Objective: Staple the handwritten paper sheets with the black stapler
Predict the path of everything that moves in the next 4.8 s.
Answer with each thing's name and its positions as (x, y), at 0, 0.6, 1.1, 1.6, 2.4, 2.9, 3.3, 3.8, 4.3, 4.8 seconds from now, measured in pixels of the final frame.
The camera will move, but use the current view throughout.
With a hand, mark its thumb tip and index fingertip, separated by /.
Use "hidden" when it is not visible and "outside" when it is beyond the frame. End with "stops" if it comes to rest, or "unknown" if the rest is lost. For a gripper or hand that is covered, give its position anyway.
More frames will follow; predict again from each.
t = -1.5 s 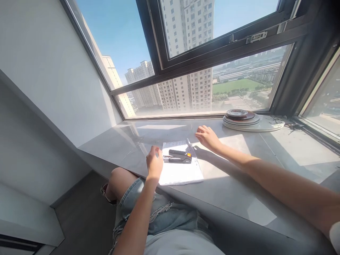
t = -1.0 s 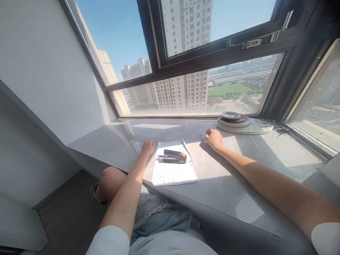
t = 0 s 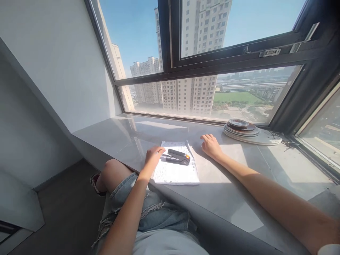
black stapler with orange button: (178, 157) (178, 157) (178, 156) (178, 156) (178, 154) (190, 143) (194, 145) (192, 150) (192, 152) (189, 157)
handwritten paper sheets: (176, 164) (176, 164) (176, 164) (176, 164) (176, 164) (176, 161) (167, 158) (168, 157) (166, 158) (170, 159)
left hand: (163, 149)/(165, 150) (166, 154)/(169, 153) (167, 155)/(169, 157) (164, 152)/(166, 151) (171, 157)/(170, 148) (171, 159)/(171, 153) (159, 157)/(160, 154) (179, 162)/(178, 156) (180, 166)/(186, 160) (185, 170)/(190, 166)
right hand: (204, 143)/(199, 139) (202, 145)/(196, 144) (202, 146)/(196, 146) (200, 145)/(196, 144) (178, 157)/(182, 157) (190, 143)/(190, 142) (194, 146)/(193, 144) (192, 150)/(191, 147) (191, 153)/(188, 152) (183, 145)/(193, 153)

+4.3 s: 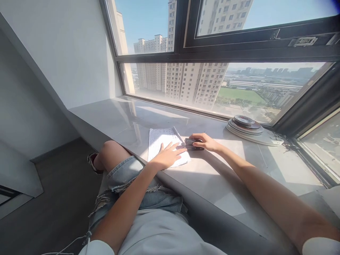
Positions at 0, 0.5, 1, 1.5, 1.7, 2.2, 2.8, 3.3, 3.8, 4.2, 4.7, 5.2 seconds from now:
black stapler with orange button: (193, 144) (189, 148) (187, 148) (186, 148) (186, 148) (185, 148) (185, 148) (184, 149) (184, 149) (184, 149) (184, 149) (187, 147)
left hand: (179, 155)/(186, 150) (184, 160)/(189, 156) (185, 160)/(191, 157) (184, 160)/(189, 158) (184, 160)/(189, 157) (184, 161)/(189, 157) (185, 160)/(190, 156) (184, 160)/(191, 156) (184, 160)/(191, 156) (184, 160)/(191, 156) (184, 160)/(190, 157) (184, 160)/(188, 158)
right hand: (192, 144)/(189, 143) (185, 135)/(194, 144) (185, 137)/(191, 148) (185, 138)/(191, 148) (186, 138)/(191, 148) (185, 138)/(191, 148) (186, 139)/(190, 149) (182, 141)/(184, 145) stops

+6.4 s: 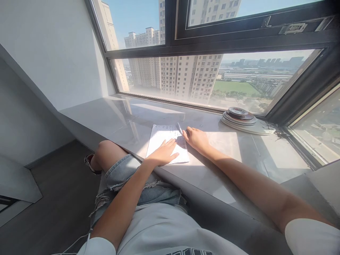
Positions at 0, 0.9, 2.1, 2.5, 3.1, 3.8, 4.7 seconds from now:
black stapler with orange button: (185, 137) (182, 136) (201, 152) (201, 152) (201, 152) (201, 152) (184, 145)
handwritten paper sheets: (167, 142) (165, 143) (189, 151) stops
left hand: (178, 154)/(181, 145) (175, 151)/(179, 150) (145, 141)/(144, 136) (144, 142)/(143, 136) (145, 136)/(146, 132) (173, 149)/(177, 145) (175, 149)/(177, 144)
right hand: (183, 132)/(188, 135) (184, 135)/(186, 133) (198, 132)/(198, 131) unknown

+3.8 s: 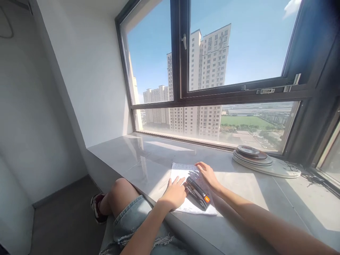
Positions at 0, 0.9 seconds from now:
black stapler with orange button: (197, 193) (211, 184)
right hand: (196, 167)/(192, 167) (198, 191)/(192, 183)

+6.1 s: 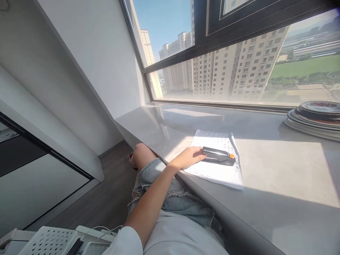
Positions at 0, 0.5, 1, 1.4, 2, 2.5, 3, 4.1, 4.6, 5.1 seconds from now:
left hand: (207, 156)/(208, 154) (207, 156)/(207, 154) (208, 155)/(206, 155) (206, 155)/(206, 157) (207, 155)/(207, 155) (207, 155)/(208, 156) (206, 155)/(206, 157) (207, 159)/(206, 147) (198, 144)/(199, 139) (179, 132)/(190, 135)

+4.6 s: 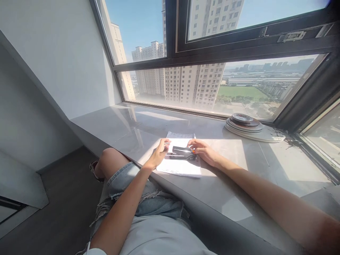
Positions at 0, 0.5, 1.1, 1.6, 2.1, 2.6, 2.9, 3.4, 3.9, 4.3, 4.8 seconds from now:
black stapler with orange button: (183, 153) (187, 149) (181, 151) (187, 146) (189, 147) (184, 148) (184, 146) (185, 149) stops
left hand: (170, 146)/(171, 141) (153, 135)/(163, 137) (168, 148)/(169, 146) (171, 150)/(171, 146) (179, 152)/(180, 150) (184, 156)/(182, 154) (184, 159)/(183, 155) (182, 154)/(181, 154) (182, 154)/(181, 155) (162, 132)/(164, 138) (165, 134)/(167, 132)
right hand: (194, 153)/(190, 147) (188, 153)/(186, 148) (192, 155)/(181, 151) (192, 151)/(188, 145) (188, 150)/(189, 149) (190, 153)/(185, 150) (183, 164)/(178, 161) (192, 149)/(190, 150) (211, 140)/(207, 136) (212, 141)/(208, 139) (211, 140)/(208, 140)

